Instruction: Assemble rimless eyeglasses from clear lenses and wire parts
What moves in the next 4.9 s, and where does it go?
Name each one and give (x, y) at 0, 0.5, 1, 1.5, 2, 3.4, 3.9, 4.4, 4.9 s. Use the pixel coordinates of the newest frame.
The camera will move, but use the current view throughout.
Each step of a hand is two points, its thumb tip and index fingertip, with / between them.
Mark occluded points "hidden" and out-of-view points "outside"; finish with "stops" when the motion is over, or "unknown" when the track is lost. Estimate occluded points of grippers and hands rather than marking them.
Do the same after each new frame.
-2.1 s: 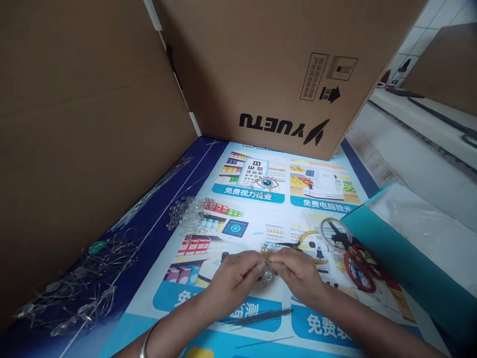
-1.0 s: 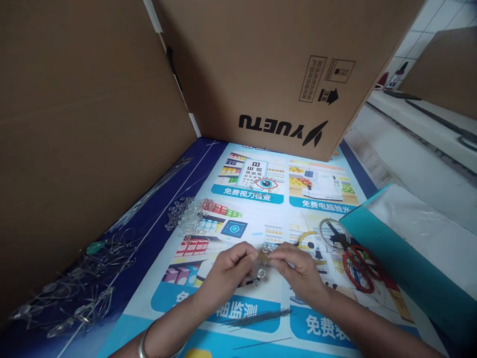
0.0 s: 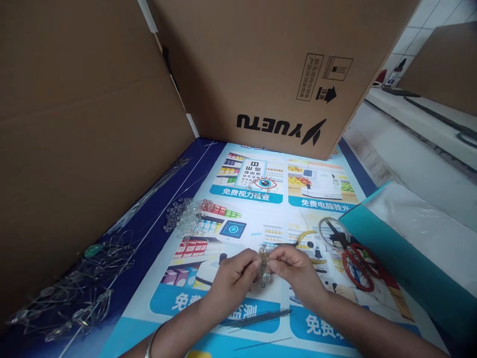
left hand: (258, 262)/(259, 275) (258, 262)/(259, 274) (254, 274)/(257, 281) (255, 275)/(258, 280) (257, 262)/(258, 271) (258, 255)/(256, 267) (260, 259)/(257, 269) (261, 258)/(257, 269) (262, 263)/(258, 272)
right hand: (271, 262)/(270, 263) (272, 265)/(267, 266) (270, 267)/(268, 269) (269, 266)/(270, 262) (274, 261)/(274, 256) (271, 263)/(274, 265) (272, 266)/(279, 271) (271, 265)/(273, 273) (271, 264)/(271, 273)

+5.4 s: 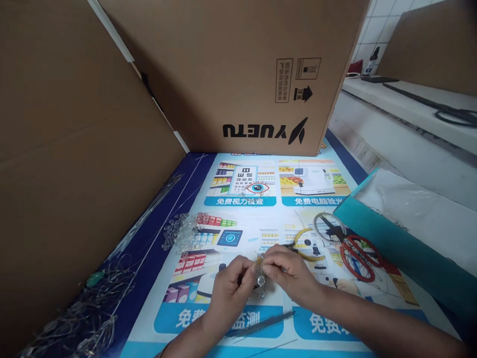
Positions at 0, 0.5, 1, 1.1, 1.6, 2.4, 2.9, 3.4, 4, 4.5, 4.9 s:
wire assembly with clear lens pieces: (261, 276) (259, 276) (260, 277) (261, 277) (260, 276) (251, 273) (252, 268) (254, 273) (257, 274) stops
left hand: (255, 269)/(254, 278) (252, 267)/(251, 276) (252, 269)/(252, 277) (252, 269)/(253, 277) (251, 272)/(254, 277) (243, 269)/(247, 271) (242, 274)/(249, 271) (247, 272)/(252, 274) (252, 269)/(253, 275) (251, 277)/(252, 280) (254, 281)/(258, 281)
right hand: (266, 267)/(265, 275) (266, 269)/(270, 278) (265, 268)/(265, 273) (266, 267)/(265, 274) (267, 265)/(269, 272) (266, 270)/(262, 276) (266, 269)/(262, 276) (266, 271)/(261, 278) (265, 270)/(263, 273) (265, 273)/(263, 278) (266, 281)/(260, 276)

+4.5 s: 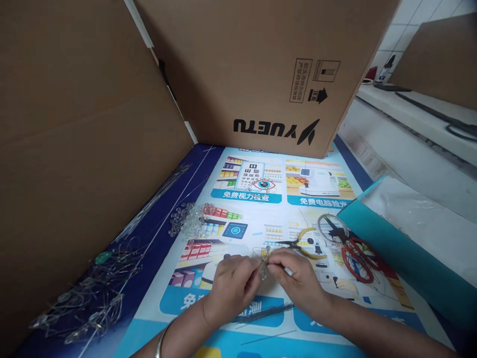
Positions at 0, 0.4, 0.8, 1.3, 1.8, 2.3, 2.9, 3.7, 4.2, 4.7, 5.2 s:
wire assembly with clear lens pieces: (264, 266) (266, 265) (268, 265) (271, 254) (269, 254) (268, 251) (266, 253) (267, 273) stops
left hand: (257, 268)/(258, 271) (260, 272)/(264, 273) (265, 279)/(270, 270) (265, 262)/(267, 267) (262, 257)/(264, 260) (262, 255)/(264, 263) (255, 248)/(256, 258) (260, 251)/(261, 267) (255, 254)/(259, 261) (241, 271)/(245, 273) (246, 260)/(246, 264)
right hand: (272, 265)/(269, 270) (272, 273)/(267, 268) (276, 274)/(270, 267) (273, 262)/(266, 261) (276, 263)/(268, 259) (280, 255)/(274, 253) (290, 240)/(283, 242) (276, 255)/(277, 260) (276, 253)/(276, 258) (278, 250)/(279, 255) (279, 249)/(279, 254)

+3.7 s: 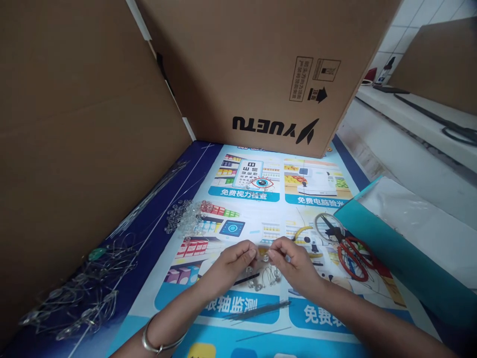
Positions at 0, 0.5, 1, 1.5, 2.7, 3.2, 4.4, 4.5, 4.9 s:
left hand: (256, 248)/(257, 264) (251, 252)/(256, 258) (237, 269)/(241, 270) (243, 258)/(242, 262) (249, 255)/(248, 259) (248, 257)/(250, 264) (251, 256)/(251, 262) (250, 255)/(250, 262) (248, 252)/(248, 260)
right hand: (273, 253)/(273, 258) (272, 251)/(273, 255) (275, 248)/(276, 252) (275, 247)/(276, 252) (274, 248)/(274, 253) (273, 251)/(273, 255) (268, 266)/(264, 268) (268, 265)/(265, 268) (272, 256)/(267, 246)

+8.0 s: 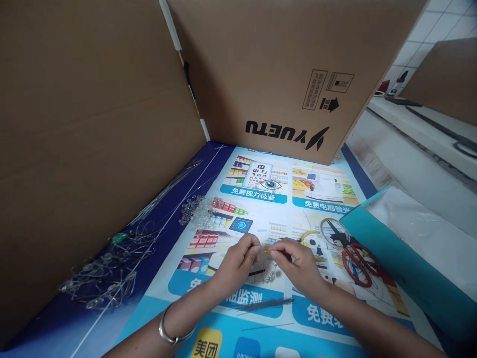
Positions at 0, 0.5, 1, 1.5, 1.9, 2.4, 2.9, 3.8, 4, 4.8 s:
wire assembly with clear lens pieces: (269, 266) (267, 269) (264, 268) (262, 266) stops
right hand: (275, 253)/(270, 255) (272, 260)/(266, 262) (272, 265)/(266, 261) (271, 269)/(264, 262) (270, 276)/(261, 267) (267, 270)/(266, 272) (269, 270)/(270, 277) (266, 273)/(265, 276) (267, 273)/(266, 277) (268, 266)/(263, 263)

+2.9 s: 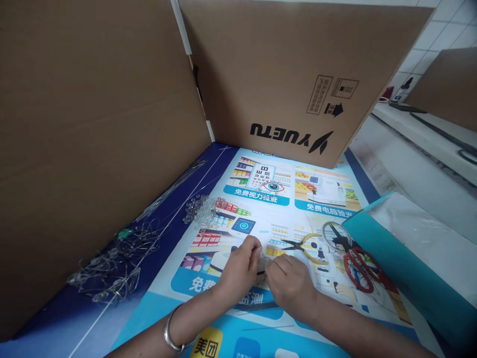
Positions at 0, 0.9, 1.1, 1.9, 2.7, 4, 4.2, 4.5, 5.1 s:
wire assembly with clear lens pieces: (262, 267) (262, 266) (262, 267) (261, 268) (260, 272) (269, 277) (270, 274) (270, 272) (268, 260)
left hand: (258, 249)/(260, 254) (260, 247)/(261, 252) (259, 247)/(260, 251) (256, 243)/(258, 249) (260, 244)/(258, 248) (264, 258)/(265, 256) (267, 259)/(264, 255) (265, 258)/(261, 253) (258, 247)/(254, 244)
right hand: (271, 271)/(271, 279) (267, 274)/(267, 277) (268, 274)/(267, 278) (270, 267)/(265, 264) (273, 264)/(266, 263) (273, 255)/(273, 259) (277, 250)/(273, 259) (276, 257)/(266, 259) (278, 259)/(280, 264)

